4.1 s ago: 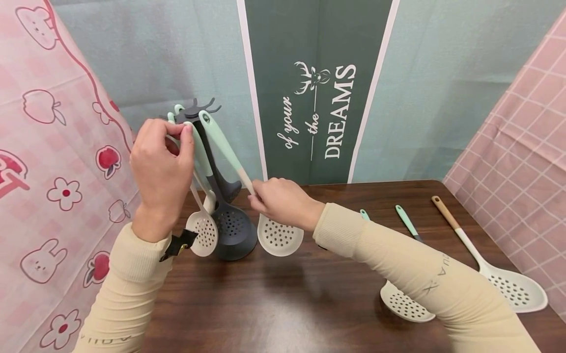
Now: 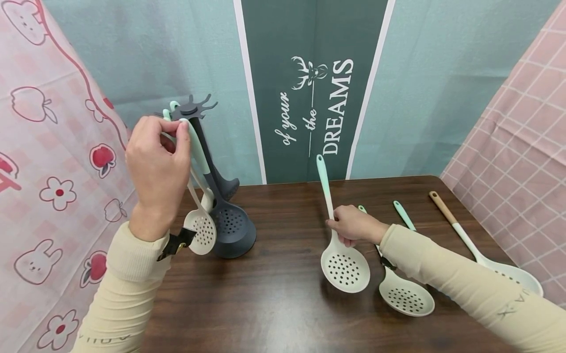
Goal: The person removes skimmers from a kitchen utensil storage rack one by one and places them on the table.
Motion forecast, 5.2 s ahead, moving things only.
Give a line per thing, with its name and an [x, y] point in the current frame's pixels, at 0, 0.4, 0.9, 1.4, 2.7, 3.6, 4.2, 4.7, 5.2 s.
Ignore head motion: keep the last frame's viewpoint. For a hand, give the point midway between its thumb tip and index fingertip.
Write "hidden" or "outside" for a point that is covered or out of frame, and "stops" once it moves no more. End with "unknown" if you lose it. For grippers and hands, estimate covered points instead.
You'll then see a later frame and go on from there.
white skimmer with mint handle: [333, 226] [336, 242] [340, 252] [341, 258] [342, 262] stops
left hand: [180, 121] [181, 121] [179, 121] [181, 120] [180, 120] [155, 112] [160, 116] stops
right hand: [338, 230] [342, 247] [349, 259] [350, 267] [351, 267] [346, 255] [336, 246] [313, 215] [279, 197]

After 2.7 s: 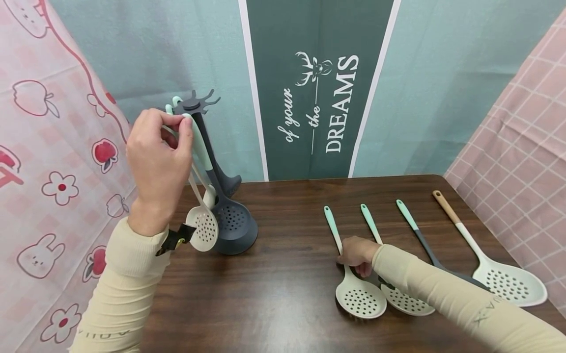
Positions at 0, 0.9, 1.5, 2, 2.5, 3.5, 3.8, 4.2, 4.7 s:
dark gray skimmer with mint handle: [215, 183] [215, 183] [215, 183] [215, 183] [215, 183] [215, 183] [215, 183] [226, 183] [229, 180]
left hand: [183, 116] [157, 107] [163, 112] [162, 114] [165, 114] [170, 118] [173, 118] [177, 118] [182, 118]
right hand: [353, 266] [348, 254] [339, 245] [316, 213] [282, 194] [239, 174] [231, 172] stops

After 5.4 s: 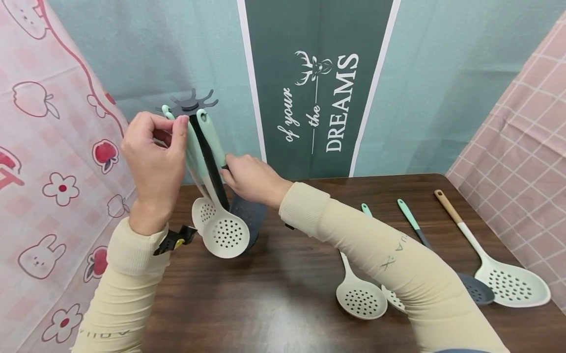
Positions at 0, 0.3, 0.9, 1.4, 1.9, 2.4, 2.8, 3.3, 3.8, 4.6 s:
dark gray skimmer with mint handle: [231, 179] [234, 178] [244, 176] [241, 183] [237, 187] [237, 185] [239, 183] [243, 179] [258, 174] [282, 194]
right hand: [231, 172] [235, 173] [247, 170] [245, 178] [239, 181] [238, 178] [241, 176] [245, 174] [261, 167] [287, 185]

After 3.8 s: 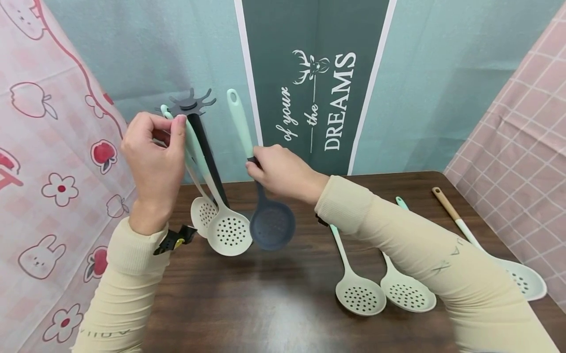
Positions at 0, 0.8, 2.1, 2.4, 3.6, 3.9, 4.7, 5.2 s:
dark gray skimmer with mint handle: [256, 173] [280, 193] [296, 246] [294, 252] [297, 256] stops
right hand: [259, 166] [285, 184] [300, 233] [299, 238] [302, 243] [302, 244] [301, 225] [286, 194]

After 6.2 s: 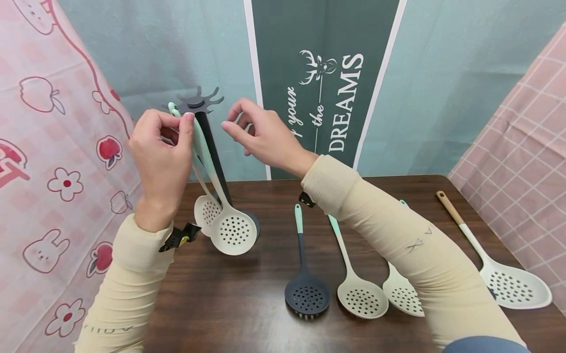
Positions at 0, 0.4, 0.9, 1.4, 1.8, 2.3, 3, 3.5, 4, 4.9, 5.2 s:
dark gray skimmer with mint handle: hidden hidden hidden hidden hidden hidden [193, 167] [193, 170] [192, 169] [187, 167] [181, 167]
left hand: [185, 116] [185, 117] [187, 118] [173, 127] [169, 127] [195, 153] [201, 165] [210, 175] [211, 176] [194, 171] [188, 170]
right hand: [229, 124] [213, 115] [214, 113] [222, 115] stops

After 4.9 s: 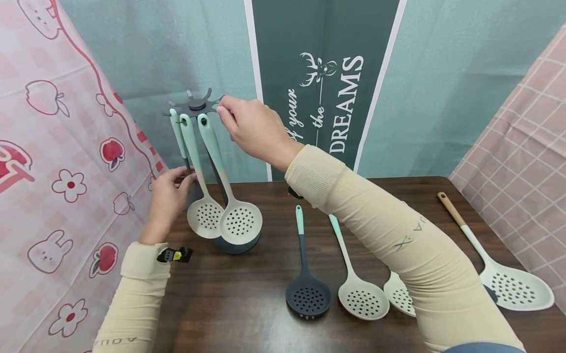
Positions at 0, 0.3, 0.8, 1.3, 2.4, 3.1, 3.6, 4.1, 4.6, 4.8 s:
dark gray skimmer with mint handle: [188, 169] [183, 169] [177, 172] [175, 178] [157, 195] [155, 219] [154, 240] [152, 249] [157, 256] [157, 257]
left hand: [196, 172] [190, 171] [183, 176] [180, 187] [162, 201] [159, 228] [158, 246] [157, 259] [157, 263] [154, 264]

